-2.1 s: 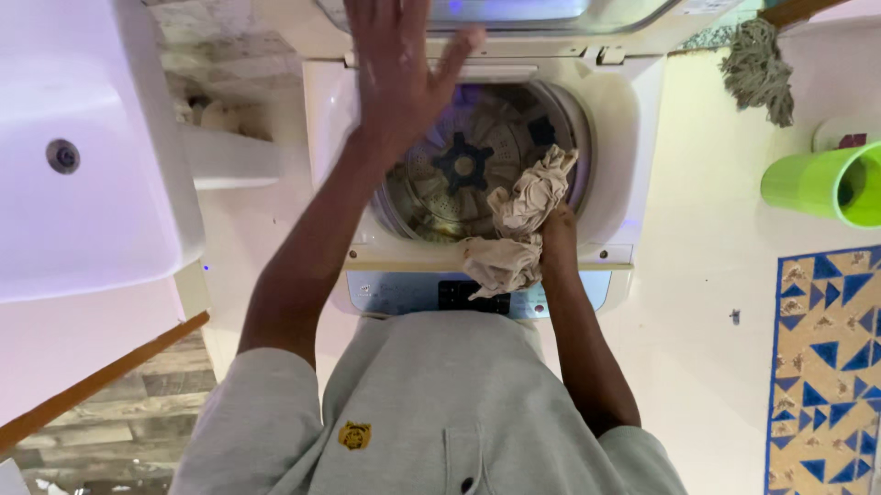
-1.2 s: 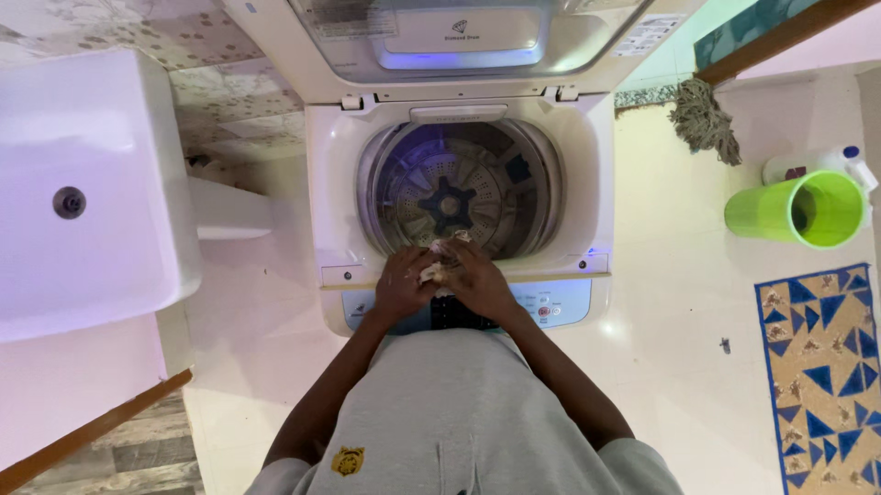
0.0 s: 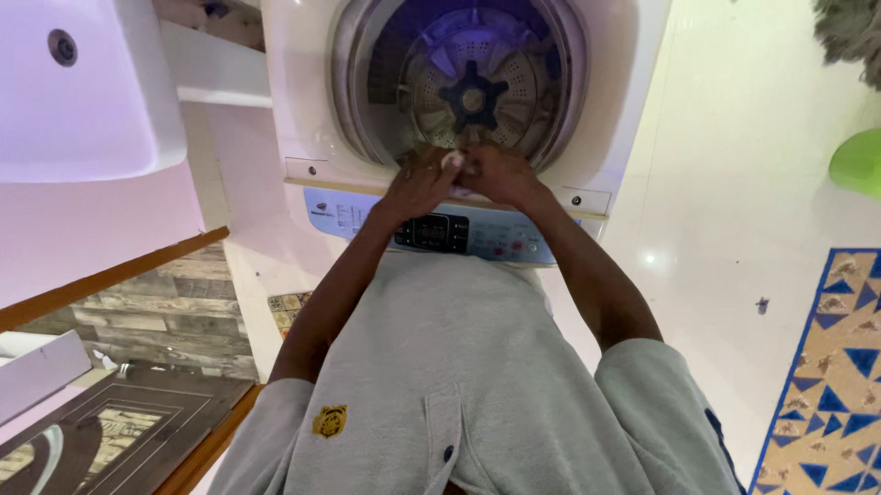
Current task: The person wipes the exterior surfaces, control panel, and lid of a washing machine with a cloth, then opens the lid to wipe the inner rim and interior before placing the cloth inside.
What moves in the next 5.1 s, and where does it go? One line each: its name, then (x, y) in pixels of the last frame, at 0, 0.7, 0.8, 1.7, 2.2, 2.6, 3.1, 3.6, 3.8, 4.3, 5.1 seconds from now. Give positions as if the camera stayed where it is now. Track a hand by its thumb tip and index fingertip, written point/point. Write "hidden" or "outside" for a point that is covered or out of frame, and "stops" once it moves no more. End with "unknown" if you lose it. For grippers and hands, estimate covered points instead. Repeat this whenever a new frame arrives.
crumpled beige cloth: (456, 168) (405, 156) (393, 155) (372, 162) (511, 178) (429, 170) (445, 182) (454, 189) (360, 176) (506, 184) (462, 179)
left hand: (455, 168)/(454, 158) (407, 163)/(415, 152) (393, 164)/(397, 152) (373, 167)/(381, 147) (500, 190)/(509, 157) (426, 180)/(437, 155) (437, 195)/(444, 174) (438, 195)/(453, 178) (354, 185)/(371, 166) (487, 185)/(503, 165) (446, 183)/(467, 154)
right hand: (455, 180)/(460, 152) (413, 165)/(422, 152) (402, 160)/(409, 149) (378, 183)/(377, 152) (516, 195)/(517, 164) (440, 190)/(431, 157) (447, 195)/(443, 168) (459, 206)/(448, 178) (388, 200)/(370, 173) (520, 193)/(505, 173) (469, 191)/(466, 167)

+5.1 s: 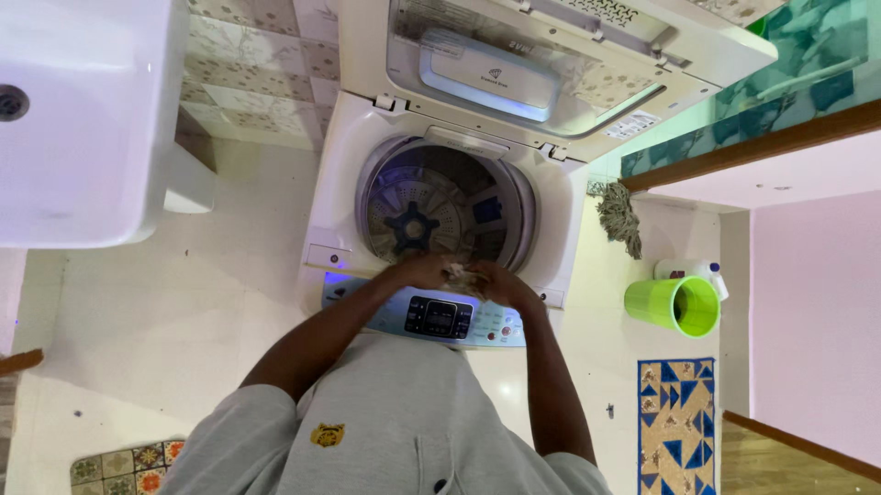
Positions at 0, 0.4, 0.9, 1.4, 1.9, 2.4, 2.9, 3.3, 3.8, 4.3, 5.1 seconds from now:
crumpled beige cloth: (461, 278) (411, 263) (396, 249) (386, 245) (380, 233) (364, 204) (373, 171) (360, 211) (363, 174) (360, 162) (358, 170)
left hand: (446, 280)/(463, 260) (400, 267)/(416, 252) (389, 258)/(398, 235) (376, 252)/(383, 243) (363, 241)/(378, 235) (357, 196)/(362, 198) (366, 160)/(370, 164) (353, 200)/(363, 207) (363, 170)/(369, 169) (375, 149)/(374, 148) (378, 156)/(375, 153)
right hand: (472, 286)/(465, 269) (425, 273)/(427, 261) (407, 256)/(413, 254) (394, 248)/(397, 246) (381, 241)/(383, 243) (364, 205)/(371, 208) (360, 167)/(371, 171) (356, 212)/(365, 207) (355, 172)/(366, 168) (356, 160)/(372, 152) (359, 164)/(367, 157)

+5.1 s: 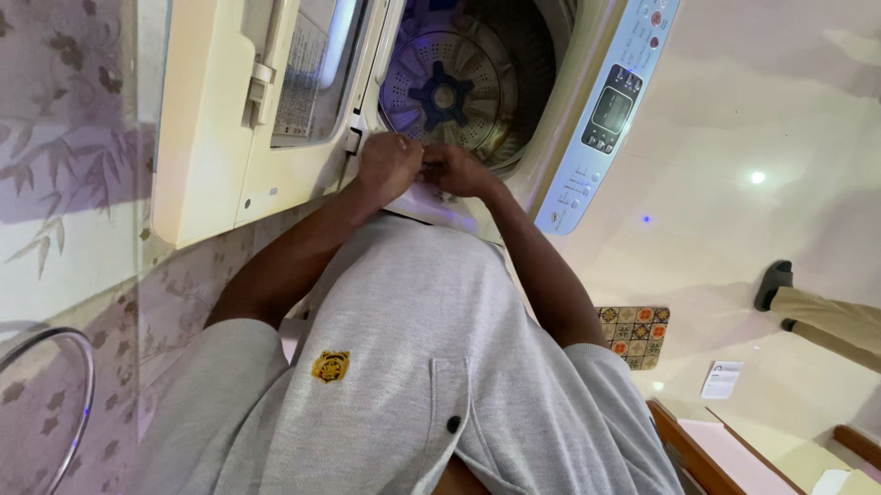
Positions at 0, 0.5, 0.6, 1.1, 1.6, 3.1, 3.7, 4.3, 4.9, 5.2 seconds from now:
crumpled beige cloth: (427, 179) (421, 173) (417, 161) (412, 168) (410, 159) (504, 171) (501, 180) (506, 179) (503, 181) (519, 172)
left hand: (411, 152)/(405, 155) (403, 153)/(399, 153) (408, 136)/(402, 133) (396, 155)/(397, 149) (395, 148)/(398, 144) (500, 187)/(496, 154) (497, 189)/(494, 171) (506, 188)/(505, 169) (499, 190)/(499, 169) (526, 178)/(510, 169)
right hand: (423, 178)/(413, 166) (410, 164)/(405, 151) (402, 149)/(396, 132) (407, 166)/(403, 147) (406, 159)/(410, 151) (526, 170)/(512, 166) (511, 187)/(509, 174) (506, 194)/(508, 176) (508, 191)/(510, 175) (537, 177)/(528, 161)

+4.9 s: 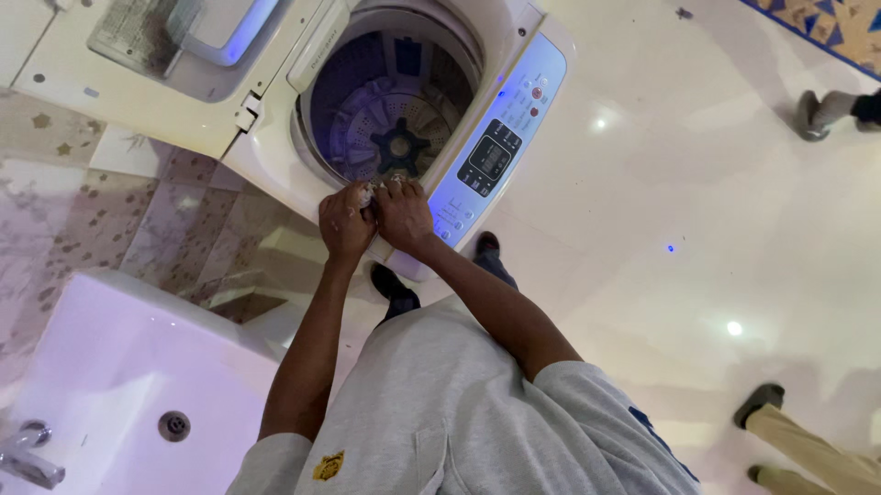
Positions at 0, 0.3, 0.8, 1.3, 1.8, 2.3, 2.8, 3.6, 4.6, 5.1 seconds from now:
crumpled beige cloth: (366, 198) (388, 197) (416, 184) (417, 176) (458, 105) (496, 46) (483, 40) outside (465, 5) outside
left hand: (362, 205)/(361, 184) (395, 205)/(381, 193) (421, 190)/(407, 181) (423, 180)/(406, 178) (464, 109)/(444, 111) (502, 51)/(488, 52) (490, 31)/(481, 44) outside/(482, 13) (475, 2)/(460, 25) outside
right hand: (371, 209)/(376, 196) (403, 205)/(400, 190) (435, 172)/(426, 170) (436, 169)/(427, 161) (476, 98)/(467, 96) (502, 42)/(487, 42) (501, 31)/(481, 40) outside outside/(453, 5) outside

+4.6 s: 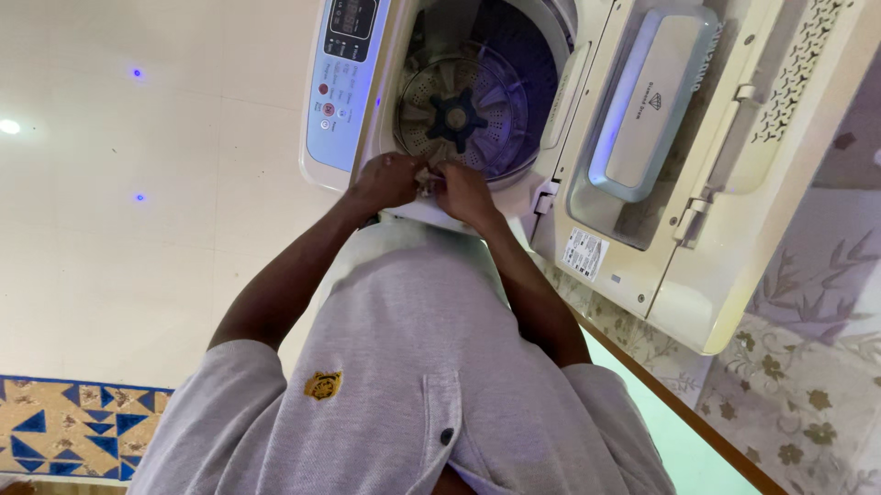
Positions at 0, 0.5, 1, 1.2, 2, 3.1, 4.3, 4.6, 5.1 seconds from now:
crumpled beige cloth: (428, 179) (487, 187) (398, 177) (434, 185) (439, 174) (415, 182) (426, 174) (393, 180) (345, 165)
left hand: (419, 187)/(427, 164) (481, 196)/(490, 178) (378, 176)/(400, 165) (411, 187)/(430, 172) (426, 178)/(431, 163) (396, 176)/(413, 164) (406, 183)/(414, 166) (374, 180)/(394, 166) (334, 162)/(350, 152)
right hand: (440, 186)/(440, 173) (496, 202)/(496, 183) (410, 180)/(408, 169) (443, 187)/(438, 177) (447, 180)/(446, 166) (421, 185)/(423, 170) (418, 188)/(422, 176) (402, 180)/(406, 172) (361, 173)/(366, 170)

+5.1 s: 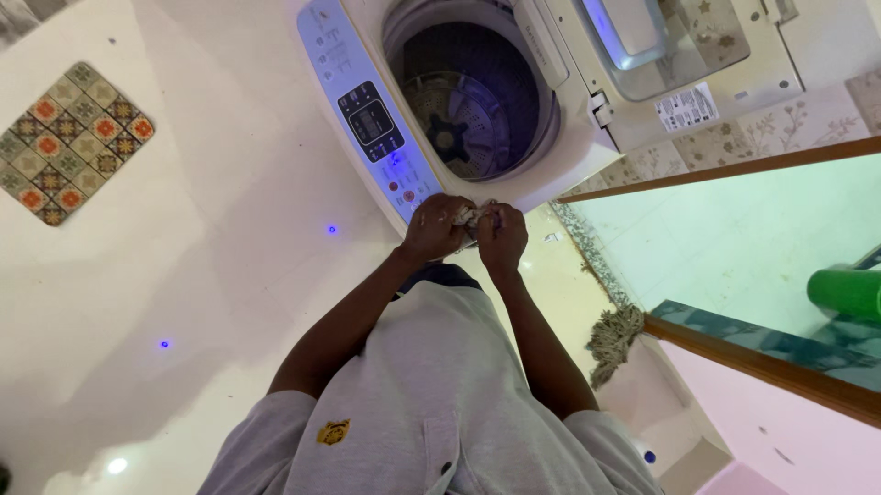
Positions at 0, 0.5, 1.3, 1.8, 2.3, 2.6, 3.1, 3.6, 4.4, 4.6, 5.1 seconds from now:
crumpled beige cloth: (472, 219) (456, 180) (434, 115) outside outside (474, 17) (371, 93) (388, 86) (382, 90) (385, 91) (400, 96)
washing machine lid with glass window: (688, 48) (688, 48) (688, 48) (688, 48) outside outside (485, 0) stops
left hand: (463, 224)/(470, 207) (452, 184)/(456, 169) (440, 114)/(449, 116) outside outside outside (418, 37)/(422, 83) (418, 43)/(422, 92) (415, 73)/(398, 106) (418, 70)/(407, 104) (403, 77)/(427, 74)
right hand: (488, 214)/(487, 209) (474, 163)/(472, 172) (463, 108)/(462, 121) outside outside (531, 11)/outside (394, 101)/(428, 97) (430, 84)/(453, 88) (432, 94)/(442, 103) (436, 87)/(451, 93) (434, 130)/(446, 132)

